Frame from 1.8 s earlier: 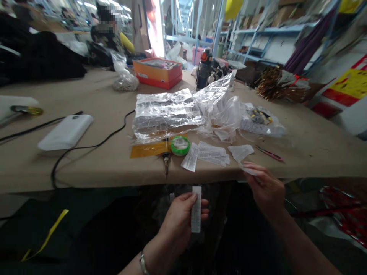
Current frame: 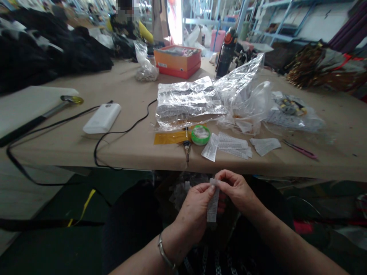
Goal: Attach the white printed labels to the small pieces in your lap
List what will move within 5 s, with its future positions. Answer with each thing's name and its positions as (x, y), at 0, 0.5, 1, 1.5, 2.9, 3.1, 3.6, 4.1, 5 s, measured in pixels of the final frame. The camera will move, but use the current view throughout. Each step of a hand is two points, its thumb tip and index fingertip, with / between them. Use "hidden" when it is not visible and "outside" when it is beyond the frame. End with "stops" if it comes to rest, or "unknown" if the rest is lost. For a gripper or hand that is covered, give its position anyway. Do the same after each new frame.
white printed label: (213, 202) (215, 212) (213, 214) (208, 209) (187, 174) (188, 174) (187, 174) hidden hidden
white printed label: hidden hidden hidden hidden hidden hidden hidden (210, 152) (215, 184)
left hand: (217, 185)/(222, 191) (222, 199)/(226, 206) (223, 200)/(225, 210) (217, 196)/(218, 202) (184, 170)/(188, 172) (185, 169)/(188, 172) (185, 170)/(188, 172) (183, 179)/(186, 179) (219, 173)/(220, 175)
right hand: (215, 181)/(218, 184) (221, 203)/(208, 189) (218, 203)/(205, 189) (213, 195)/(208, 181) (192, 169)/(192, 172) (192, 168)/(191, 171) (191, 172)/(190, 172) (215, 163)/(210, 154) (224, 172)/(224, 156)

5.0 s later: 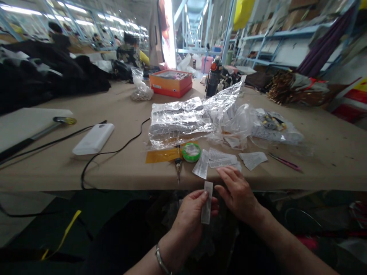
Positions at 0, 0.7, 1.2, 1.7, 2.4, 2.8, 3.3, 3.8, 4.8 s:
white printed label: (207, 203) (209, 205) (213, 206) (213, 211) (208, 211) (207, 211) (208, 215) (210, 226) (203, 230)
white printed label: (224, 162) (224, 179) (213, 211) hidden hidden hidden hidden hidden hidden
white printed label: hidden hidden hidden (253, 160) (208, 219) (207, 220) hidden hidden hidden
left hand: (211, 192)/(212, 194) (214, 195)/(216, 195) (220, 197)/(221, 198) (216, 199)/(216, 200) (218, 199)/(217, 200) (214, 199)/(213, 201) (212, 201)/(216, 204) (218, 212)/(221, 222) (212, 214)/(214, 221)
right hand: (215, 190)/(214, 173) (228, 189)/(222, 188) (218, 217)/(213, 221) (252, 179)/(254, 164) (215, 221)/(208, 220) (215, 222)/(208, 221) (219, 208)/(218, 198) (212, 207)/(214, 205) (209, 213)/(202, 201)

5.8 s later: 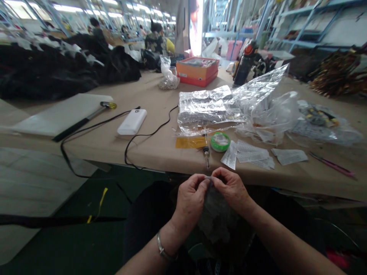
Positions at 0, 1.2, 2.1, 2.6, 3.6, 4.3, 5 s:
white printed label: hidden hidden (238, 164) (235, 165) (239, 198) (243, 198) (236, 201)
white printed label: hidden hidden hidden hidden (255, 156) (243, 204) hidden
left hand: (209, 181)/(211, 182) (207, 174)/(209, 177) (233, 185)/(236, 190) (236, 169)/(244, 174) (246, 185)/(246, 187) (248, 189)/(249, 188) (242, 190)/(241, 190)
right hand: (212, 179)/(213, 182) (211, 175)/(211, 177) (244, 176)/(240, 175) (242, 174)/(238, 173) (246, 173)/(246, 159) (253, 205)/(246, 207) (273, 184)/(277, 168)

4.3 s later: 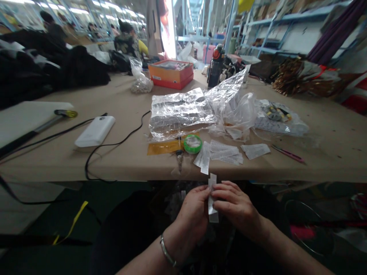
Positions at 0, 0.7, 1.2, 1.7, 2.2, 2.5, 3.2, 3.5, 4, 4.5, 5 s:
white printed label: (213, 199) (209, 203) (207, 208) (209, 202) (201, 205) (201, 206) (205, 214) (204, 221) (210, 229) (204, 219) (195, 216)
white printed label: hidden (256, 150) (257, 157) (207, 211) (199, 216) (200, 217) hidden hidden hidden hidden hidden
left hand: (218, 190)/(219, 188) (214, 190)/(214, 191) (211, 192)/(211, 193) (212, 194)/(209, 196) (207, 194)/(204, 190) (206, 193)/(204, 191) (209, 197)/(214, 200) (213, 207)/(215, 213) (219, 217)/(222, 223) (213, 207)/(215, 213) (203, 202)/(205, 208)
right hand: (221, 205)/(215, 208) (241, 180)/(242, 165) (262, 173)/(256, 168) (213, 221)/(204, 218) (210, 219)/(204, 221) (209, 218)/(204, 220) (210, 195)/(211, 193) (207, 198)/(211, 201) (219, 221)/(211, 213) (211, 205)/(204, 192) (201, 194)/(203, 198)

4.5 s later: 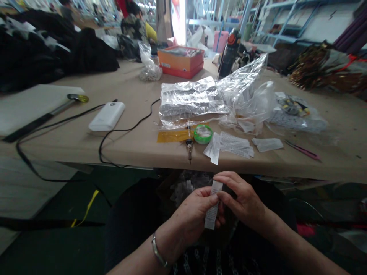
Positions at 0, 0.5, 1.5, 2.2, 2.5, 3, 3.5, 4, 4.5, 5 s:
white printed label: (213, 205) (204, 202) (189, 172) (189, 171) hidden hidden hidden hidden hidden hidden
white printed label: hidden hidden hidden hidden hidden (215, 149) (219, 155) (216, 184) (218, 187) (220, 187)
white printed label: hidden hidden hidden hidden hidden hidden hidden (236, 144) (236, 154) (221, 193)
left hand: (223, 195)/(224, 201) (213, 190)/(214, 195) (186, 167)/(190, 170) (186, 166)/(190, 169) (182, 175)/(186, 171) (188, 180)/(191, 183) (212, 177)/(215, 181) (218, 172)/(220, 173) (219, 175)/(222, 176) (224, 175)/(227, 177)
right hand: (220, 193)/(214, 180) (210, 182)/(212, 186) (193, 168)/(193, 172) (192, 167)/(192, 170) (206, 153)/(201, 153) (217, 155)/(220, 152) (225, 166)/(217, 164) (225, 165)/(226, 148) (238, 164)/(233, 165) (226, 197)/(223, 202)

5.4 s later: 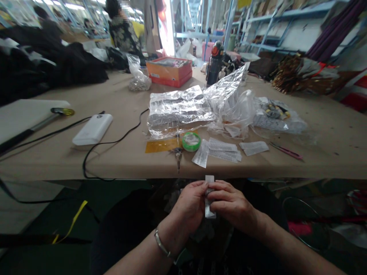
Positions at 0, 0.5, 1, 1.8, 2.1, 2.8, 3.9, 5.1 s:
white printed label: (210, 196) (209, 199) (209, 200) (205, 200) (204, 202) (207, 212) (194, 212) (177, 183)
white printed label: (254, 149) (253, 146) (228, 182) (203, 211) (202, 211) hidden hidden hidden
left hand: (214, 185)/(215, 187) (211, 185)/(212, 186) (211, 185)/(215, 187) (207, 184)/(207, 189) (208, 188)/(209, 190) (214, 196)/(218, 201) (201, 195)/(205, 199) (175, 179)/(179, 182)
right hand: (214, 207)/(211, 214) (246, 168)/(250, 152) (235, 193)/(231, 192) (211, 212)/(206, 213) (212, 216)/(207, 208) (212, 202)/(206, 189) (203, 190)/(201, 186) (179, 177)/(181, 181)

